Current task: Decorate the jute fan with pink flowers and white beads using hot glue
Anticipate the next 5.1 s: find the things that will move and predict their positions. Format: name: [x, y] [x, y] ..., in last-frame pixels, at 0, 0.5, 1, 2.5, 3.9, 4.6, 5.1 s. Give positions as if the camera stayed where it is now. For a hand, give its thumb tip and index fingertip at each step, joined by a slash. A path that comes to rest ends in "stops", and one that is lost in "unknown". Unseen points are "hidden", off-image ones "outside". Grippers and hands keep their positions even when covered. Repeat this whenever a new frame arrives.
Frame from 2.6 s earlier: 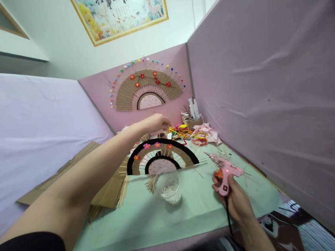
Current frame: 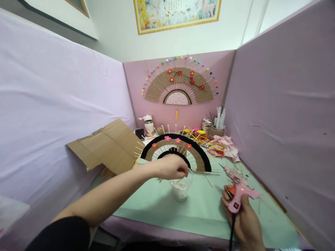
pink hot glue gun: [239, 186] [240, 191] [189, 202] [178, 208] stops
small white bead: hidden [161, 169] [155, 175] [150, 177] stops
right hand: [242, 190]/[232, 187] [241, 192]/[230, 187] [189, 214]/[178, 206] [173, 222]/[164, 206] [173, 222]/[165, 212] [173, 221]/[166, 211] [174, 221]/[166, 214]

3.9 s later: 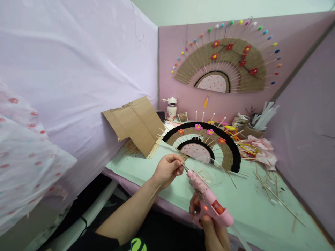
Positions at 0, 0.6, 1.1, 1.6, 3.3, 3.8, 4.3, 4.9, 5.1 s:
pink hot glue gun: [207, 198] [207, 198] [207, 198] [239, 218] [271, 200] stops
left hand: [183, 161]/[182, 164] [183, 160]/[182, 164] [183, 161]/[182, 165] [182, 156]/[180, 160] [245, 129]/[246, 126] [242, 130]/[242, 127] [242, 130]/[244, 127] [242, 125]/[245, 127] [243, 125]/[244, 127]
right hand: [203, 212]/[191, 198] [203, 210]/[191, 196] [203, 210]/[192, 200] [226, 222]/[206, 198] [270, 206]/[251, 198] stops

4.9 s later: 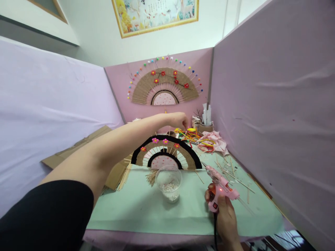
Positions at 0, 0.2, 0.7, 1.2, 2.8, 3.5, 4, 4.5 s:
left hand: [183, 131]/[186, 132] [184, 131]/[186, 132] [185, 130]/[187, 131] [184, 130]/[186, 131] [163, 186]/[165, 193] [168, 189]/[169, 191] [176, 175]/[169, 178] [164, 181]/[163, 179]

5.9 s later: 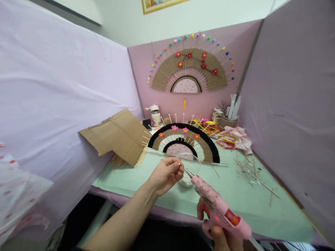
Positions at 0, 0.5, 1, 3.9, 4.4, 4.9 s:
pink hot glue gun: [217, 206] [213, 208] [215, 210] [210, 210] stops
small white bead: [180, 164] [179, 166] [180, 167] [178, 171] stops
left hand: [181, 163]/[179, 165] [181, 166]/[180, 169] [182, 166]/[180, 169] [179, 169]/[181, 172] stops
right hand: [216, 222]/[201, 204] [210, 221]/[197, 194] [211, 221]/[197, 196] [207, 222]/[195, 193] stops

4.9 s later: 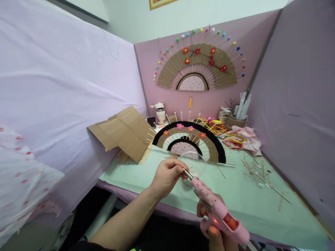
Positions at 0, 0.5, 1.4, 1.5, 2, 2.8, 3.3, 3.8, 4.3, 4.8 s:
pink hot glue gun: [215, 209] [215, 209] [266, 218] [267, 198] [253, 185] stops
small white bead: [184, 169] [184, 169] [187, 160] [196, 150] hidden hidden hidden hidden hidden hidden
left hand: [185, 167]/[186, 170] [185, 166]/[186, 171] [190, 156]/[189, 160] [201, 148]/[198, 151] [237, 120]/[234, 120] [225, 128]/[223, 125] [224, 129]/[224, 126] [230, 128]/[225, 126] [223, 124]/[229, 129] [222, 124]/[226, 129]
right hand: [213, 221]/[200, 193] [213, 221]/[198, 196] [252, 210]/[239, 185] [260, 203]/[243, 187] [251, 189]/[235, 185] stops

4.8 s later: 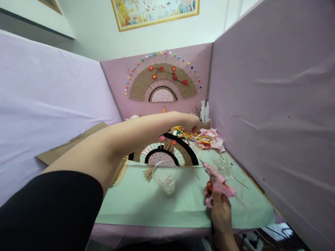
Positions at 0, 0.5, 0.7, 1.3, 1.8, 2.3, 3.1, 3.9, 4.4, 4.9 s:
left hand: [188, 131]/[192, 135] [187, 134]/[193, 136] [188, 135]/[193, 135] [188, 133]/[193, 135] [188, 133]/[193, 135] [189, 132]/[193, 135] [188, 133]/[193, 135] [164, 176]/[164, 183] [165, 180]/[167, 182] [168, 180]/[169, 182]
right hand: [215, 187]/[207, 187] [215, 187]/[207, 187] [215, 187]/[207, 187] [215, 187]/[207, 187] [214, 186]/[207, 186] [214, 186]/[207, 186] [215, 187]/[207, 187] [208, 186]/[205, 186] stops

